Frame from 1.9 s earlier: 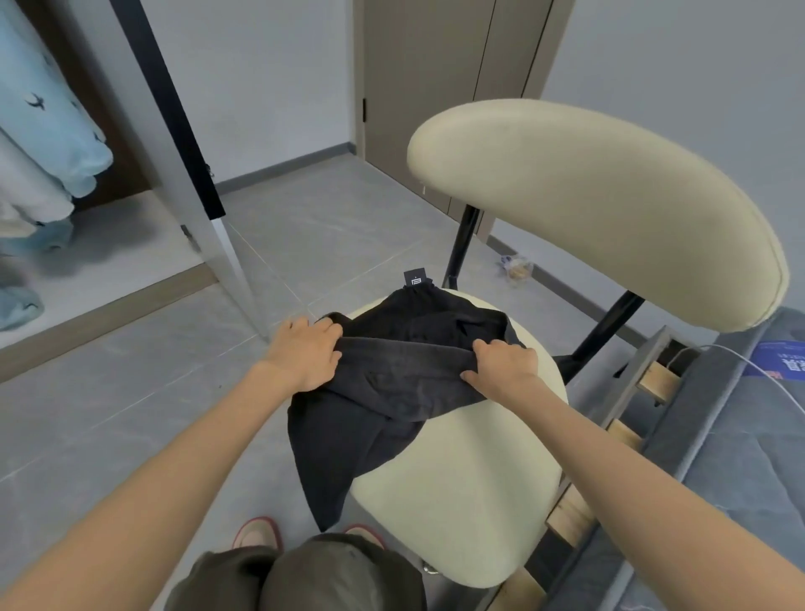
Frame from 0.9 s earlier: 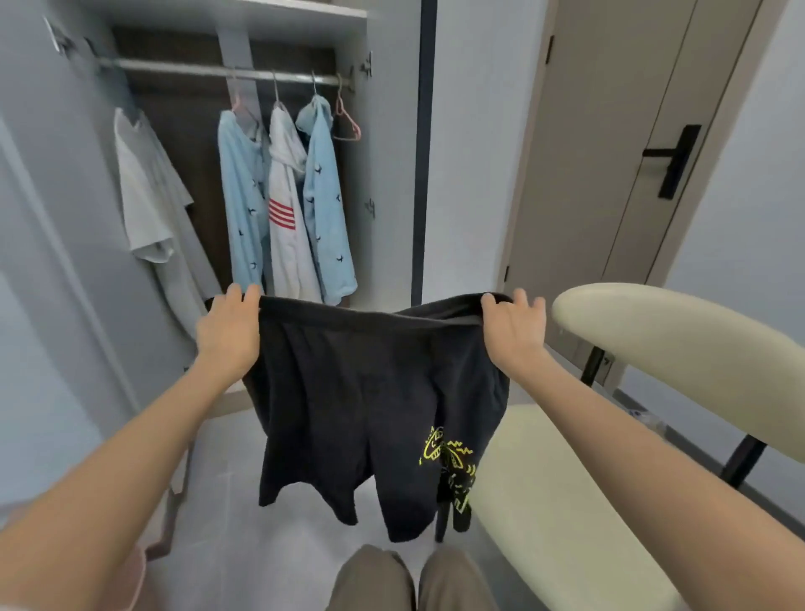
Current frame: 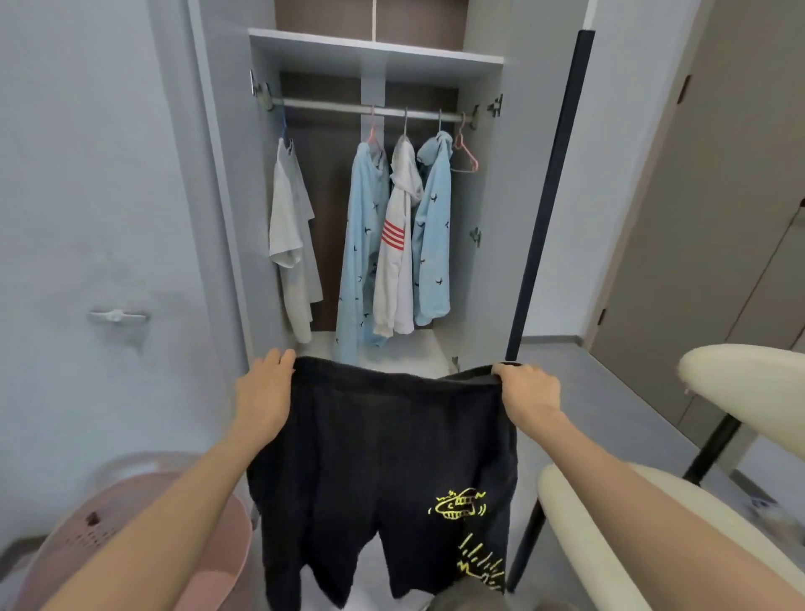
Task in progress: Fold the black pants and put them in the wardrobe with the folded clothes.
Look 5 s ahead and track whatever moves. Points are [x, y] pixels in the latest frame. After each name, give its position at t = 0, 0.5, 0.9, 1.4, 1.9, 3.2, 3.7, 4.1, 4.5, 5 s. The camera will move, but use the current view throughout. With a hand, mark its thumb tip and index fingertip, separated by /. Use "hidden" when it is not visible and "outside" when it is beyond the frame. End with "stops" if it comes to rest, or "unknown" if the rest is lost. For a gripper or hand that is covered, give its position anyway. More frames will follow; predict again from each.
black pants with yellow print: [384, 466] [386, 460] [372, 494] [391, 465] [399, 460] [467, 429] [506, 350] [606, 320] [768, 527] outside
left hand: [288, 367]/[286, 368] [284, 375]/[265, 381] [286, 394]/[253, 403] [341, 384]/[338, 395] [408, 359]/[404, 364] [455, 303]/[440, 301] [499, 255]/[482, 248] [610, 274]/[594, 262] outside outside
right hand: [519, 379]/[493, 372] [477, 387]/[499, 398] [474, 380]/[492, 393] [464, 348]/[477, 358] [413, 375]/[430, 366] [546, 308]/[540, 296] [569, 275]/[574, 258] [693, 293]/[705, 271] outside outside

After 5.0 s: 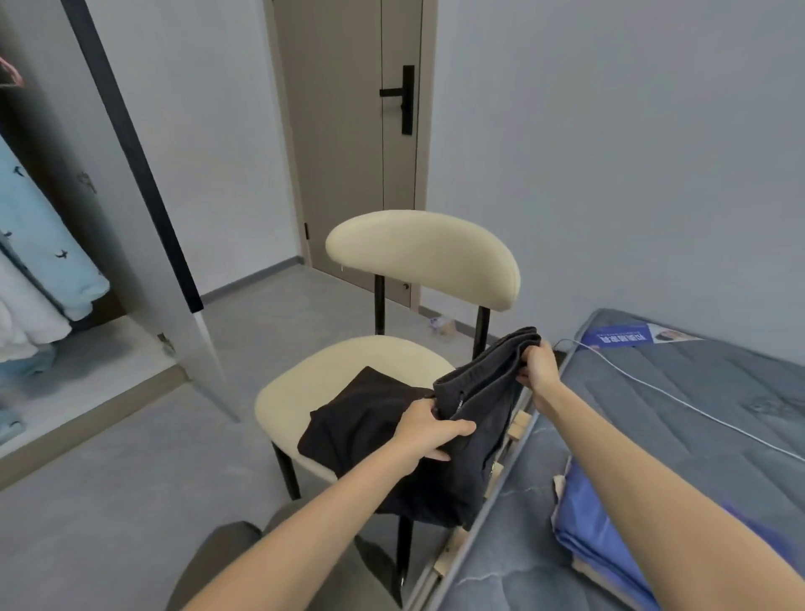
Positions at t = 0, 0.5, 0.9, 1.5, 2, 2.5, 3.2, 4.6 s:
black pants with yellow print: [421, 460] [397, 426] [380, 436] [380, 438] [389, 434] [384, 426] [365, 413] [343, 421]
left hand: [475, 424]/[459, 406] [363, 407]/[353, 408] [312, 421]/[294, 412] [352, 422]/[345, 396] [371, 427]/[359, 393] [369, 440]/[370, 411] [365, 419]/[366, 419] [329, 410]/[319, 391]
right hand: [528, 356]/[521, 340] [398, 339]/[397, 335] [368, 372]/[370, 355] [392, 411]/[399, 391] [423, 428]/[466, 418] [408, 400]/[435, 397] [409, 384]/[418, 361] [345, 383]/[338, 369]

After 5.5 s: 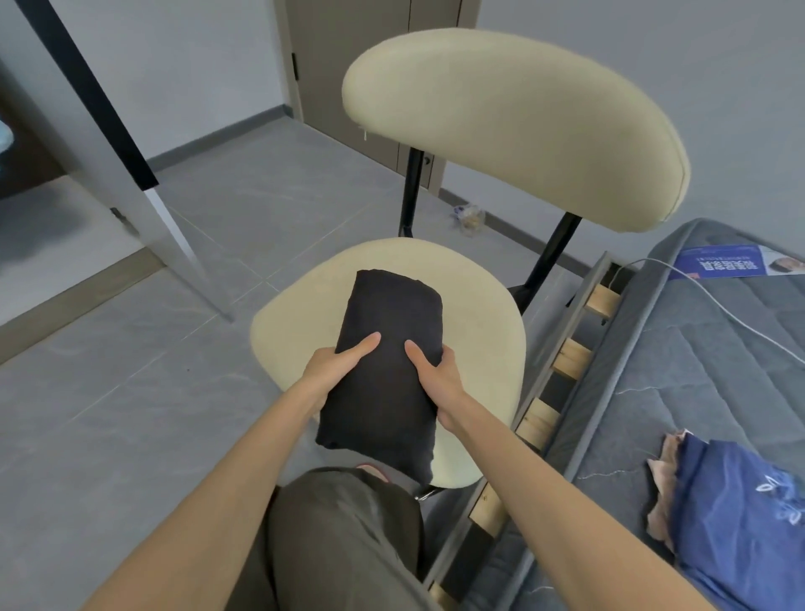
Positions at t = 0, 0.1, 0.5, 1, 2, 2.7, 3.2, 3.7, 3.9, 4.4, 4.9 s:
black pants with yellow print: [386, 372] [397, 374] [522, 388] outside outside outside outside outside outside outside outside
folded blue and peach clothes: [740, 523] [740, 523] [740, 523] [740, 523] [740, 523] [740, 523] [740, 523] [740, 523] [740, 523] [661, 578] [664, 578]
left hand: [380, 334]/[366, 352] [392, 341]/[377, 355] [488, 331]/[489, 357] outside outside/[781, 587] outside/[804, 602] outside [799, 541]/[798, 491] [799, 512]/[729, 425] [792, 511]/[688, 487] outside/[722, 506]
right hand: [405, 340]/[424, 344] [418, 340]/[435, 339] [553, 333]/[556, 327] outside outside outside outside outside outside outside outside

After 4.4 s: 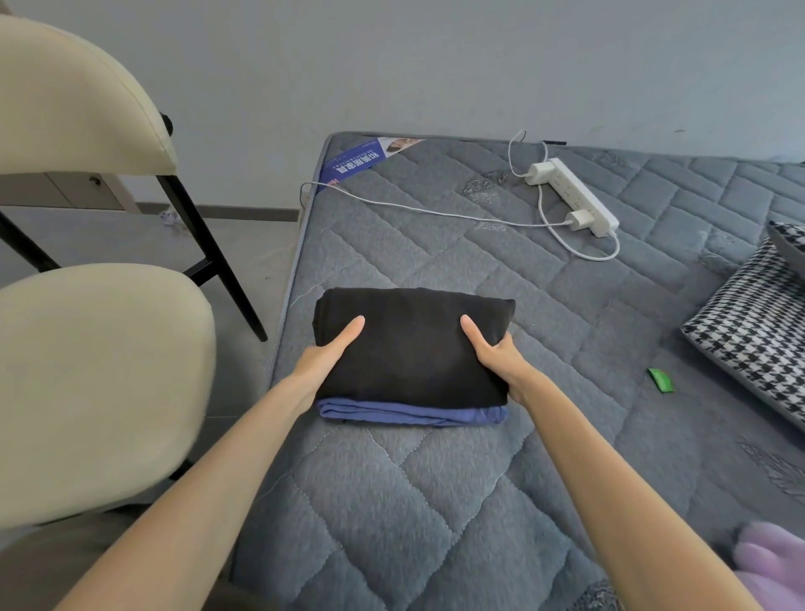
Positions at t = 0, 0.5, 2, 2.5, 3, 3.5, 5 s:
black pants with yellow print: [413, 346] [409, 347] outside hidden hidden hidden hidden
right hand: [457, 319]/[481, 327] [461, 317]/[470, 331] outside unknown

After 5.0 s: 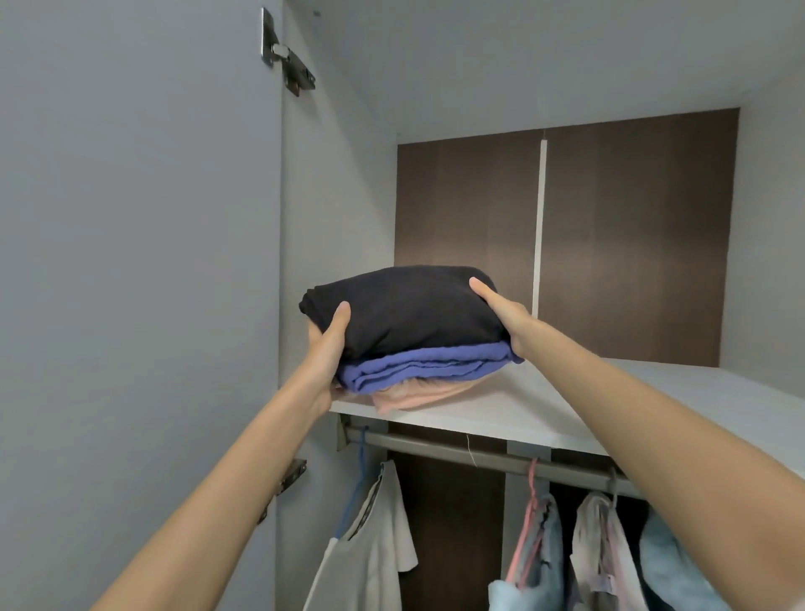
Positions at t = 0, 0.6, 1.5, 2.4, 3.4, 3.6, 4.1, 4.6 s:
black pants with yellow print: [405, 311] [383, 324] [387, 324] [381, 320] [368, 323] stops
folded blue and peach clothes: [421, 373] [405, 369] [387, 368] [396, 361] [375, 359] stops
plain grey wardrobe door: [138, 315] [138, 315] [138, 315] [138, 315] [138, 315] [138, 315] [138, 315] [148, 534]
left hand: [344, 299]/[327, 306] [349, 315]/[308, 322] [366, 385]/[363, 308] [387, 367]/[379, 308] [280, 439]/[292, 389] [177, 604]/[206, 502] unknown
right hand: [466, 278]/[473, 308] [431, 299]/[437, 323] [408, 322]/[446, 325] [417, 319]/[425, 319] [414, 439]/[402, 409] [405, 602]/[388, 535] unknown

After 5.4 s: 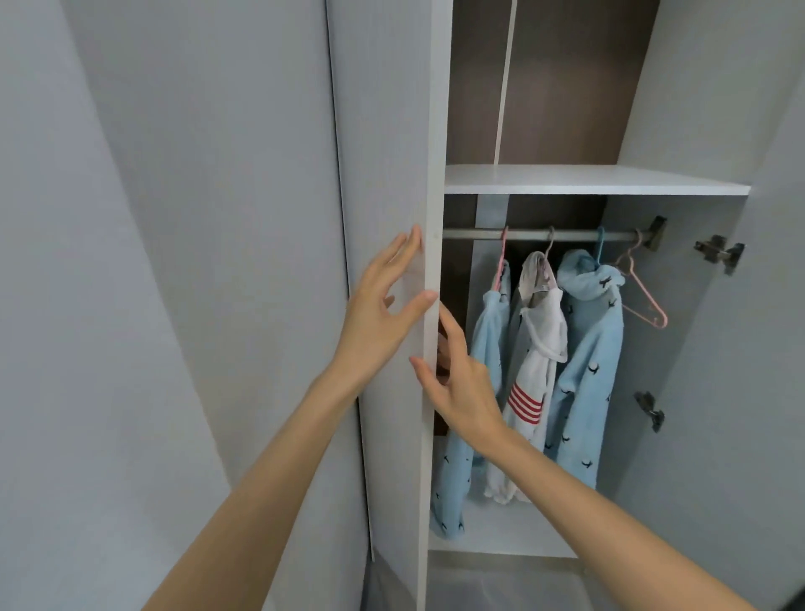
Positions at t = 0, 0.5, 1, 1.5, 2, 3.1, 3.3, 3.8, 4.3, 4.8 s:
plain grey wardrobe door: [392, 277] [447, 259] [456, 249] [464, 243] [532, 299] stops
grey wardrobe door with black handle: [729, 391] [729, 391] [729, 391] [729, 391] [729, 391] [729, 391] [729, 391] outside outside [714, 289]
left hand: [439, 286]/[416, 223] [521, 261]/[537, 215] [522, 249]/[536, 206] [504, 247]/[529, 203] [510, 243]/[526, 203] outside outside outside outside [763, 413]/[750, 343]
right hand: [412, 356]/[440, 298] [526, 305]/[536, 277] [536, 281]/[538, 260] [532, 268]/[533, 251] [536, 263]/[536, 246] outside outside outside outside [804, 309]/[799, 286]

